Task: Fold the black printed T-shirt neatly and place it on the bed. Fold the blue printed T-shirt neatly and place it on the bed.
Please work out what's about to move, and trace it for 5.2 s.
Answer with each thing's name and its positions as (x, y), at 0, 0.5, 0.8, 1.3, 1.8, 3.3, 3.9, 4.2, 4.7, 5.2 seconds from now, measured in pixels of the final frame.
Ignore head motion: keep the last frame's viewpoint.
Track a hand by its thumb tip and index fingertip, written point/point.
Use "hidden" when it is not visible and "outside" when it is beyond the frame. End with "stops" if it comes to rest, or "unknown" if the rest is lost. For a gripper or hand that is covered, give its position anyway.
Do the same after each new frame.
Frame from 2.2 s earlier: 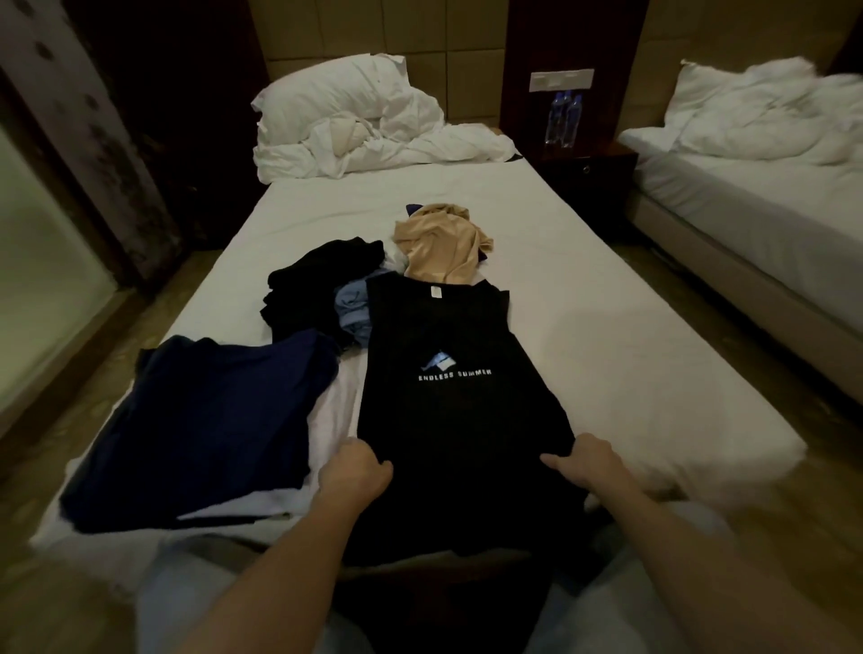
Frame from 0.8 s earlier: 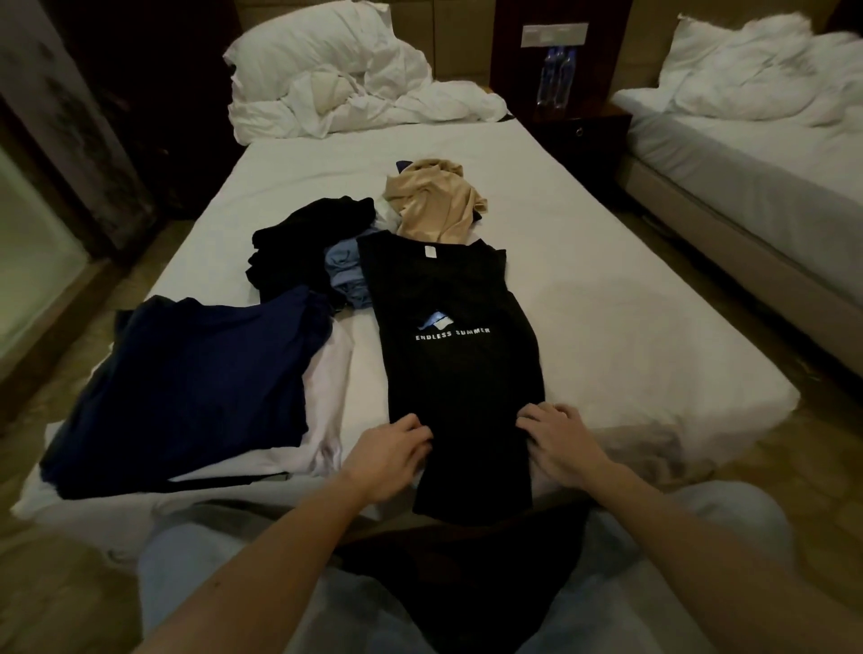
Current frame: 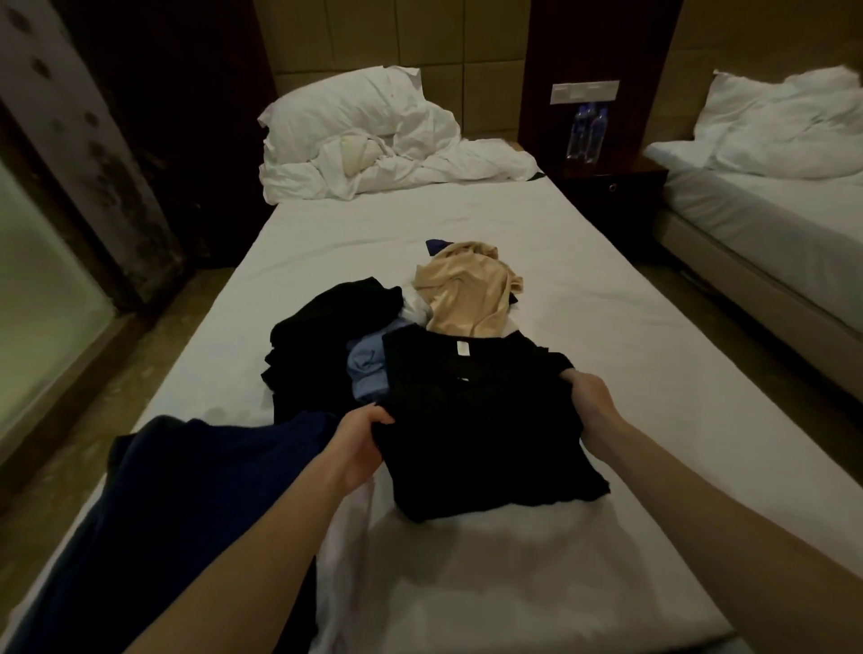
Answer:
black T-shirt with small logo: (483, 432) (477, 416) (478, 429) (478, 391) (415, 427) (182, 515) stops
blue printed T-shirt: (368, 361) (368, 361) (368, 361) (368, 361) (368, 361) (368, 361) (368, 361) (392, 367) (440, 443) (506, 533)
left hand: (398, 423)/(408, 410) (387, 351)/(394, 349) (413, 349)/(391, 345) (376, 322)/(380, 322) (185, 399)/(187, 371) (228, 517)/(238, 461) (360, 397)/(361, 374) (375, 392)/(377, 379) (414, 343)/(413, 351) (354, 427)/(404, 404)
right hand: (557, 377)/(542, 384) (526, 329)/(533, 355) (514, 354)/(531, 355) (533, 314)/(534, 313) (487, 350)/(471, 325) (270, 489)/(282, 442) (412, 398)/(415, 366) (412, 402)/(413, 392) (436, 330)/(438, 332) (568, 387)/(561, 408)

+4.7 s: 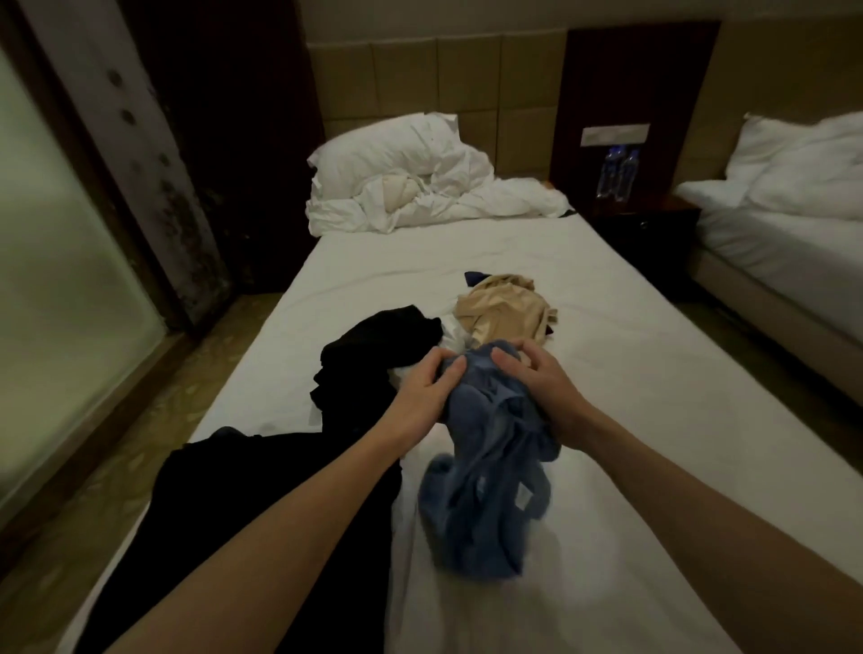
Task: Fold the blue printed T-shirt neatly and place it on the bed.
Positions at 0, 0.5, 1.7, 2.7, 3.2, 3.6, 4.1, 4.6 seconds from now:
blue printed T-shirt: (488, 458) (560, 553) (475, 515) (636, 519) (681, 531) (545, 473) (521, 478) (523, 487)
left hand: (467, 362)/(464, 371) (419, 433)/(466, 413) (438, 397)/(437, 384) (385, 319)/(440, 321) (340, 12)/(364, 100) (419, 288)/(408, 320) (441, 372)/(438, 382) (437, 411)/(412, 395)
right hand: (489, 351)/(488, 353) (616, 406)/(609, 426) (562, 461)/(561, 463) outside outside (634, 272)/(635, 291) (549, 366)/(556, 378) (594, 389)/(605, 394)

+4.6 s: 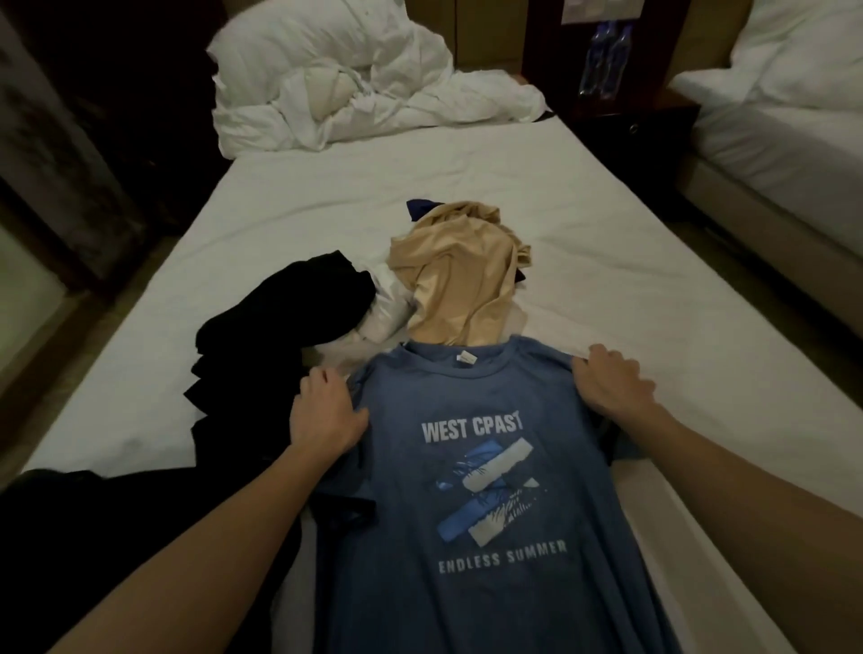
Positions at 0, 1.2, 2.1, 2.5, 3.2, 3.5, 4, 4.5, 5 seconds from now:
blue printed T-shirt: (485, 499) (471, 514) (494, 584) (512, 648) (496, 580) (496, 589) (490, 523) (476, 457) (480, 470)
left hand: (369, 404)/(335, 382) (330, 402)/(313, 377) outside outside outside outside (364, 566)/(394, 591) (385, 363)/(383, 375) (397, 372)/(390, 374)
right hand: (579, 360)/(593, 363) (530, 389)/(515, 398) outside outside outside outside (614, 549)/(599, 547) (527, 342)/(534, 366) (507, 352)/(523, 330)

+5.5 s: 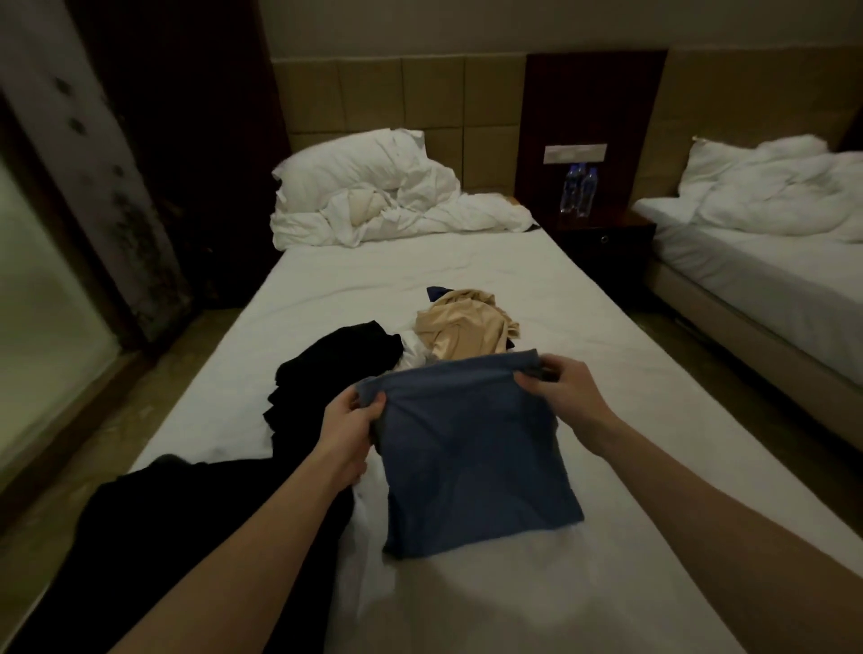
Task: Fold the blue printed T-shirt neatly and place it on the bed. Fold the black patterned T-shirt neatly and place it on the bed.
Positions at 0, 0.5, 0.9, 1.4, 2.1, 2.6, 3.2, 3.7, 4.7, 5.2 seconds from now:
blue printed T-shirt: (472, 452) (442, 527) (222, 612) (233, 570) (231, 547) stops
black T-shirt with lighthouse pattern: (299, 425) (299, 425) (299, 425) (299, 425) (299, 425) (320, 421) (420, 404) (468, 424) (536, 532) (546, 557)
left hand: (384, 398)/(389, 385) (281, 462)/(294, 444) outside (95, 459)/(92, 456) (235, 469)/(226, 460) (303, 449)/(311, 425) (395, 390)/(378, 347) (442, 372)/(445, 348) (300, 422)/(341, 415) (286, 390)/(309, 399)
right hand: (513, 376)/(514, 368) (520, 439)/(504, 406) (276, 517)/(257, 508) (269, 453)/(286, 432) (335, 446)/(346, 423) (346, 417)/(347, 420) (432, 312)/(424, 326) (515, 317)/(515, 332) (587, 416)/(608, 418) (722, 390)/(710, 343)

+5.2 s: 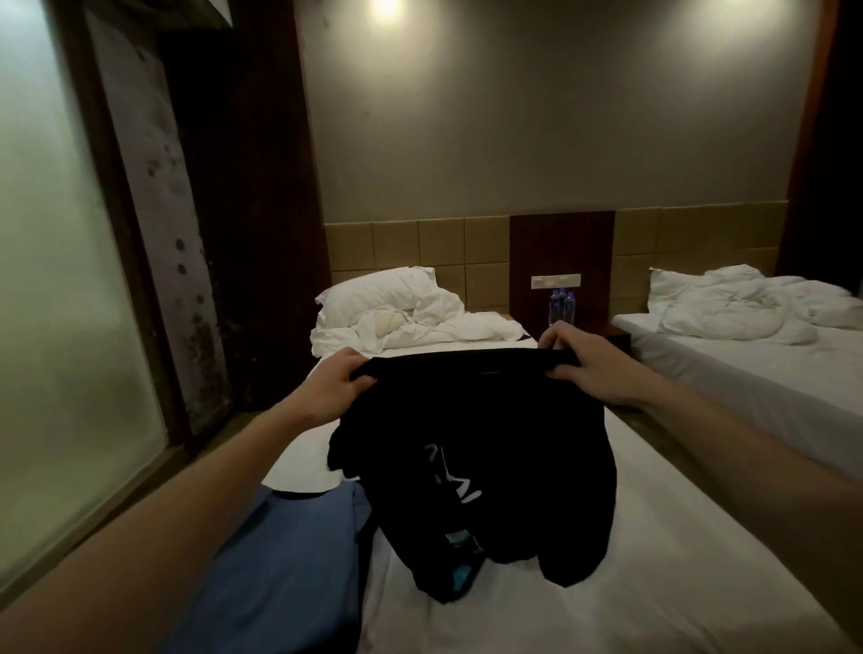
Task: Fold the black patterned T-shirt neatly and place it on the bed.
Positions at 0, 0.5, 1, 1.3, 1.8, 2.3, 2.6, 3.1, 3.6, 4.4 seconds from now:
black T-shirt with lighthouse pattern: (485, 458) (503, 459) (496, 465) (473, 484) (477, 537) (481, 538) (483, 540) (495, 525) (485, 541) (494, 585)
left hand: (372, 377)/(381, 383) (392, 262)/(403, 282) (401, 332)/(402, 338) (417, 385)/(414, 399) (429, 447)/(423, 456) (420, 498)/(395, 481) (387, 489)/(377, 483) (428, 434)/(435, 451) (430, 516)/(421, 513) (424, 620)/(401, 629)
right hand: (547, 373)/(538, 353) (611, 212)/(599, 230) (550, 296)/(548, 319) (522, 361)/(527, 381) (511, 443)/(517, 458) (534, 475)/(554, 484) (581, 514)/(585, 516) (550, 461)/(547, 459) (480, 444)/(481, 442) (587, 629)/(611, 645)

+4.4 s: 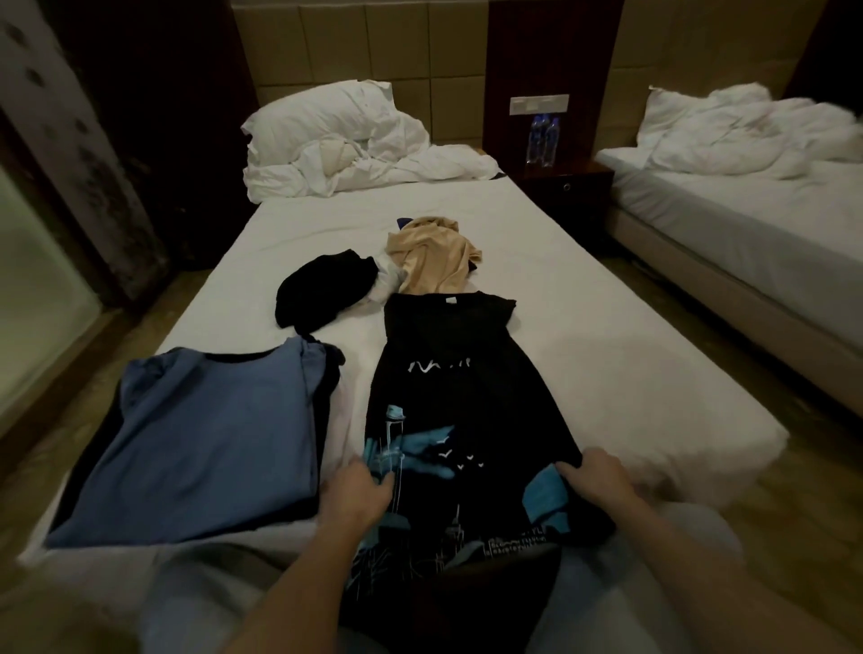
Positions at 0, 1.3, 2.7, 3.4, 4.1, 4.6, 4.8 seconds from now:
black T-shirt with lighthouse pattern: (465, 432) (461, 428) (453, 342) (452, 341) (426, 311) (227, 375) (153, 394)
left hand: (391, 468)/(368, 477) (413, 510)/(458, 493) (380, 294)/(388, 294) (387, 287)/(392, 288) (308, 247)/(313, 242) (4, 230)/(53, 242) outside
right hand: (557, 462)/(578, 473) (569, 554)/(522, 510) (501, 277)/(496, 290) (486, 280)/(482, 285) (510, 216)/(504, 217) (340, 239)/(333, 234) (262, 254)/(263, 256)

